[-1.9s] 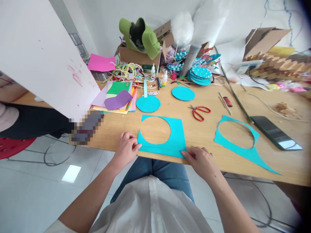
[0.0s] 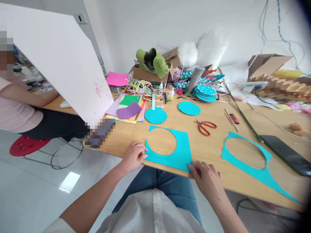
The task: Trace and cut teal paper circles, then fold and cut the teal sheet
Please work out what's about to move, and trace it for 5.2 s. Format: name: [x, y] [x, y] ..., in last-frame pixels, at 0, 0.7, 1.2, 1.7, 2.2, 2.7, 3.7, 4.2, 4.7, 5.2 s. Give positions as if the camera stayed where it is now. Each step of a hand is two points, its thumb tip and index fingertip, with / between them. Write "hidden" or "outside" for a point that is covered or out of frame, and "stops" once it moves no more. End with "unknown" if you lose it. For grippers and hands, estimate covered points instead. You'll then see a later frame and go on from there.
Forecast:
teal paper sheet with round cutout and folds: [170, 159] [170, 158] [170, 157] [170, 158] [169, 157] [170, 159] [170, 158] [175, 154] [166, 124] [158, 99]
left hand: [146, 154]/[143, 159] [145, 154]/[145, 158] [153, 169]/[158, 163] [162, 182]/[174, 164] [162, 181]/[174, 164] [158, 180]/[160, 162] [152, 171]/[159, 161] unknown
right hand: [189, 164]/[194, 173] [189, 166]/[194, 173] [191, 167]/[194, 174] [196, 169]/[197, 176] [170, 181]/[174, 160] [171, 189]/[182, 165] [183, 181]/[186, 165] [183, 168]/[184, 163] [196, 103]/[214, 83] [186, 109]/[179, 121]

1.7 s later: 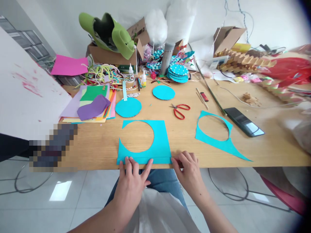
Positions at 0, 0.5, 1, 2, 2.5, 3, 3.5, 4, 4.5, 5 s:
teal paper sheet with round cutout and folds: [148, 153] [147, 153] [148, 154] [147, 154] [151, 151] [136, 120] [121, 89] [117, 94] [136, 98] [141, 99]
left hand: [144, 180]/[152, 159] [143, 179]/[152, 160] [139, 180]/[138, 161] [131, 172]/[135, 162] unknown
right hand: [173, 159]/[175, 165] [149, 181]/[151, 157] [151, 186]/[159, 160] [162, 175]/[164, 157] [159, 164]/[161, 158] [160, 90]/[178, 58] [156, 96]/[152, 112] [159, 97]/[142, 106] [145, 102]/[145, 97] [152, 96]/[155, 93]

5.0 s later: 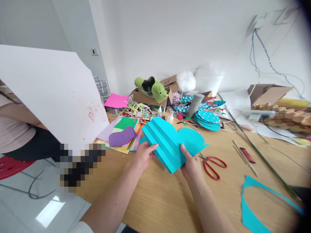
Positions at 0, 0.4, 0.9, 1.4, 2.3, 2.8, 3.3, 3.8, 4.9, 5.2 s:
teal paper sheet with round cutout and folds: [168, 142] [169, 143] [168, 150] [166, 149] [169, 148] [171, 144] [173, 142] [169, 146] [173, 154] [169, 146]
left hand: [159, 145]/[157, 143] [158, 144]/[155, 142] [143, 131]/[147, 135] [153, 141]/[152, 144] [150, 139]/[146, 147] [153, 138]/[156, 138] [159, 151]/[157, 154] [158, 149]/[157, 140] [157, 149]/[160, 144] [156, 144]/[155, 138]
right hand: [181, 144]/[182, 139] [182, 144]/[184, 140] [183, 147]/[182, 145] [184, 144]/[192, 156] [190, 143]/[195, 152] [196, 142]/[198, 152] [198, 142]/[199, 151] [185, 145]/[192, 148] [197, 146]/[194, 150] [198, 147]/[191, 147]

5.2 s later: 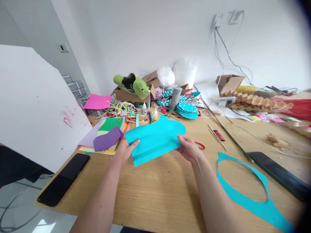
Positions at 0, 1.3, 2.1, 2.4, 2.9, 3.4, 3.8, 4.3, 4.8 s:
teal paper sheet with round cutout and folds: [155, 140] [138, 123] [143, 129] [140, 124] [127, 122] [129, 122] [131, 122] stops
red-handled scissors: [200, 146] [183, 136] [159, 147] [160, 148] [154, 153] [149, 157] [152, 157] stops
left hand: [141, 141]/[141, 134] [135, 135]/[131, 128] [136, 133]/[135, 129] [134, 132]/[133, 128] [127, 131]/[130, 127] [130, 132]/[132, 127] [132, 133]/[135, 129] [134, 133]/[136, 129] [135, 134]/[140, 133]
right hand: [179, 135]/[174, 137] [178, 133]/[180, 138] [151, 146]/[159, 142] [152, 145]/[158, 142] [149, 143]/[150, 153] [144, 147]/[146, 161] [144, 148]/[147, 158] [146, 145]/[148, 157] [147, 144]/[149, 156]

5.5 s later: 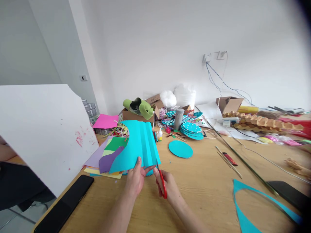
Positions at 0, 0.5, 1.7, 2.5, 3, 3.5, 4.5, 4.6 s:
left hand: [142, 155]/[145, 153] [142, 154]/[143, 151] [149, 160]/[141, 150] [151, 162]/[146, 153] [152, 162]/[146, 153] stops

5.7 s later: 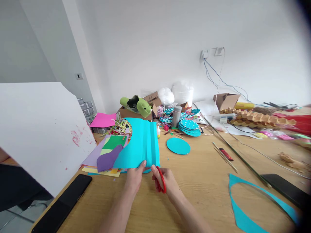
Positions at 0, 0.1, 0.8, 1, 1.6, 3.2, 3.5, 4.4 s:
teal paper sheet with round cutout and folds: [141, 144] [140, 144] [139, 145] [142, 145] [144, 146] hidden [145, 148] [146, 148]
red-handled scissors: [161, 178] [161, 178] [168, 174] [163, 175] [163, 174] [165, 173] stops
left hand: [147, 159]/[140, 150] [146, 158]/[140, 151] [145, 159]/[144, 164] [146, 161]/[145, 162] [149, 161]/[147, 160] unknown
right hand: [150, 165]/[154, 179] [149, 165]/[153, 180] [161, 161]/[160, 174] [154, 161]/[156, 177] [154, 161]/[156, 177] [157, 159]/[158, 175] stops

